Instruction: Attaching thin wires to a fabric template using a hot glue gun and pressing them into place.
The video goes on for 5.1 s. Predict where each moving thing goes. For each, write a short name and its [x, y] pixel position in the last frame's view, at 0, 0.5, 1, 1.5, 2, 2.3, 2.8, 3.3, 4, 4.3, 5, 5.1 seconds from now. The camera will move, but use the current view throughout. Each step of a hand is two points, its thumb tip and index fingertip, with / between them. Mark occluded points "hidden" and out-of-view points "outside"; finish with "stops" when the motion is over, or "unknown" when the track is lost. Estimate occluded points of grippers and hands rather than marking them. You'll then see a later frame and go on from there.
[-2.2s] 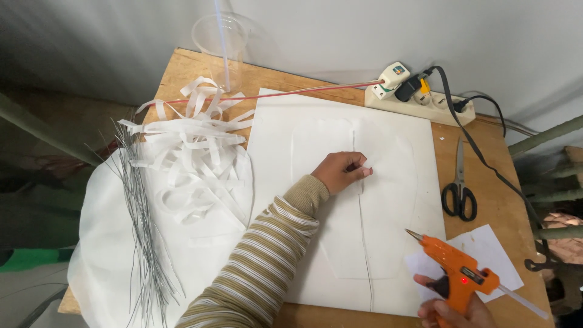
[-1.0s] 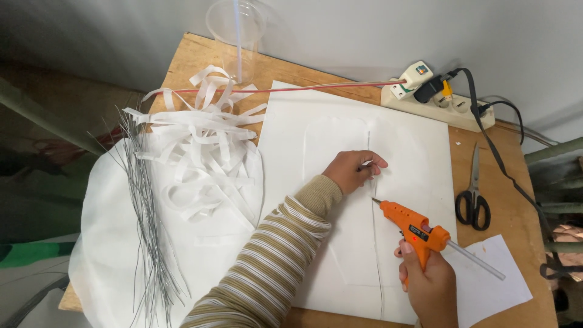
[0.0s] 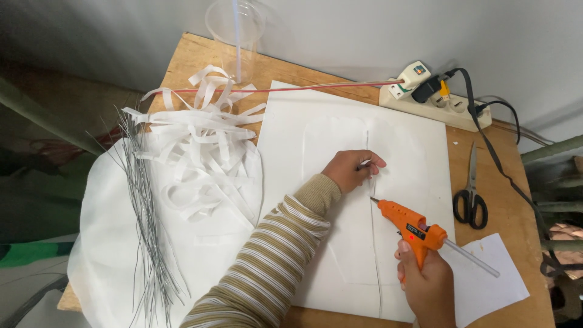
orange hot glue gun: [414, 229] [412, 231] [411, 227] [412, 228] [413, 236] [414, 238] [412, 235] [415, 241] [416, 244] stops
right hand: [406, 242]/[396, 254] [405, 244]/[396, 257] [403, 243]/[397, 254] [404, 244]/[398, 257] [404, 252]/[401, 266] [406, 254]/[402, 268] [403, 251]/[401, 268] [406, 257]/[403, 273] [407, 259]/[403, 280] stops

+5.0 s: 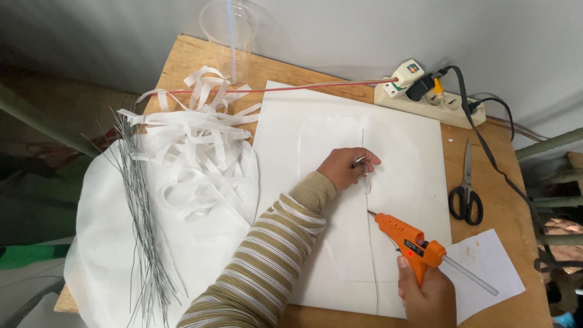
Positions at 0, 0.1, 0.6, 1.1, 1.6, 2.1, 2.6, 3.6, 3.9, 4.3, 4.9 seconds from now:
orange hot glue gun: [413, 243] [413, 243] [413, 243] [412, 247] [440, 263] [517, 295] [514, 292] stops
short white fabric strip: [367, 175] [367, 175] [367, 175] [367, 175] [365, 171] [368, 169] [369, 170] [368, 196] [365, 196] stops
left hand: [360, 167]/[377, 166] [360, 167]/[377, 166] [359, 166]/[377, 165] [359, 166]/[377, 166] [363, 168]/[377, 155] [372, 173]/[380, 152] [379, 180]/[387, 155] [365, 179]/[366, 169] [363, 181]/[363, 171] stops
right hand: [404, 259]/[402, 276] [404, 258]/[402, 276] [405, 258]/[403, 276] [404, 261]/[404, 284] [435, 278]/[420, 278] [536, 291]/[527, 296] [513, 300]/[509, 285] [376, 222]/[369, 209] [372, 231]/[365, 222] [347, 250]/[361, 225] [390, 222]/[364, 198]

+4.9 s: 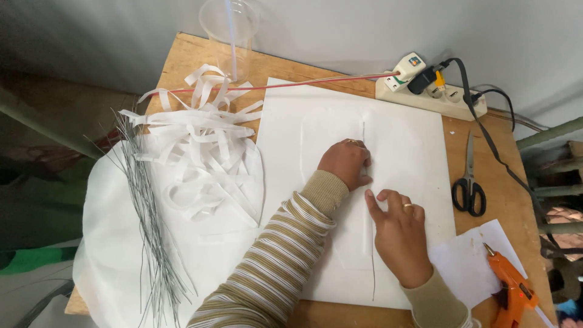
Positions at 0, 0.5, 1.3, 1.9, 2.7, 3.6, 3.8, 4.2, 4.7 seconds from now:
left hand: [367, 180]/[364, 168] [368, 180]/[365, 167] [367, 176]/[365, 167] [366, 176]/[365, 167] [370, 198]/[363, 168] [361, 165]/[363, 169] [357, 165]/[366, 166] [362, 168]/[366, 163] [358, 165]/[367, 164]
right hand: [394, 218]/[368, 194] [398, 226]/[368, 207] [402, 225]/[369, 199] [396, 234]/[372, 195] [404, 249]/[373, 216] [378, 226]/[370, 202] [398, 230]/[375, 208] [390, 211]/[369, 191] [398, 249]/[376, 230]

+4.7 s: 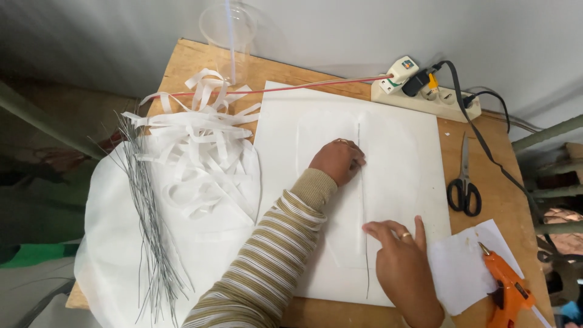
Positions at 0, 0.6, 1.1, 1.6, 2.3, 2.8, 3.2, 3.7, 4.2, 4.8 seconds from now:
left hand: [354, 165]/[363, 164] [366, 178]/[374, 167] [360, 219]/[365, 212] [361, 221]/[362, 211] [361, 222]/[361, 210] [361, 221]/[360, 209] [360, 221]/[360, 209] [359, 221]/[360, 209] [352, 211]/[372, 217] [365, 221]/[371, 219]
right hand: [392, 247]/[370, 227] [391, 291]/[389, 290] [371, 281]/[364, 276] [362, 274]/[375, 264] [373, 285]/[376, 293] [366, 287]/[370, 278] [365, 294]/[369, 282] [372, 293]/[375, 273] [478, 302]/[492, 311] [500, 304]/[505, 315]

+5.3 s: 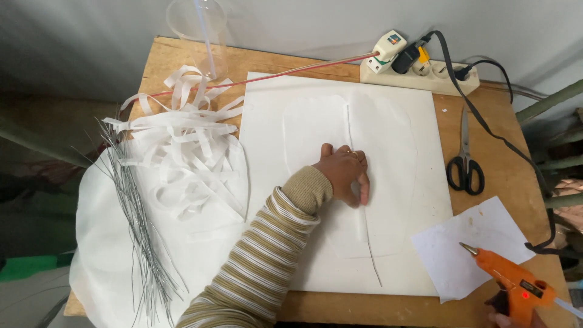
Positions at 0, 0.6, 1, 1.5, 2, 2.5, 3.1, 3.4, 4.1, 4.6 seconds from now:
orange hot glue gun: [502, 264] [470, 254] [446, 249] [402, 226] [392, 222] [392, 223] [395, 227] [390, 224] [390, 223] [393, 230]
short white fabric strip: [360, 210] [362, 213] [369, 179] [366, 175] stops
left hand: [354, 204]/[364, 204] [357, 214]/[365, 209] [365, 184]/[365, 180] [364, 179]/[351, 180] [363, 179]/[359, 180] stops

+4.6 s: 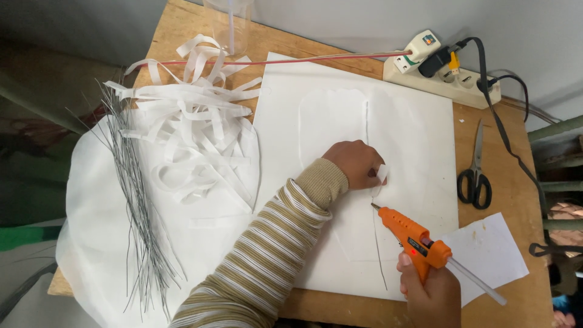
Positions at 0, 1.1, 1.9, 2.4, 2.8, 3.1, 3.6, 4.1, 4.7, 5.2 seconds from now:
orange hot glue gun: [416, 240] [417, 242] [415, 241] [415, 243] [415, 244] [415, 244] [415, 252] [415, 248] [415, 251] [415, 254]
right hand: [409, 257]/[401, 274] [409, 257]/[404, 279] [408, 257]/[399, 275] [408, 259]/[403, 279] [407, 259]/[405, 286] [407, 259]/[406, 286] [405, 269]/[407, 297] [406, 265]/[407, 293] [406, 267]/[408, 294] [406, 270]/[407, 300]

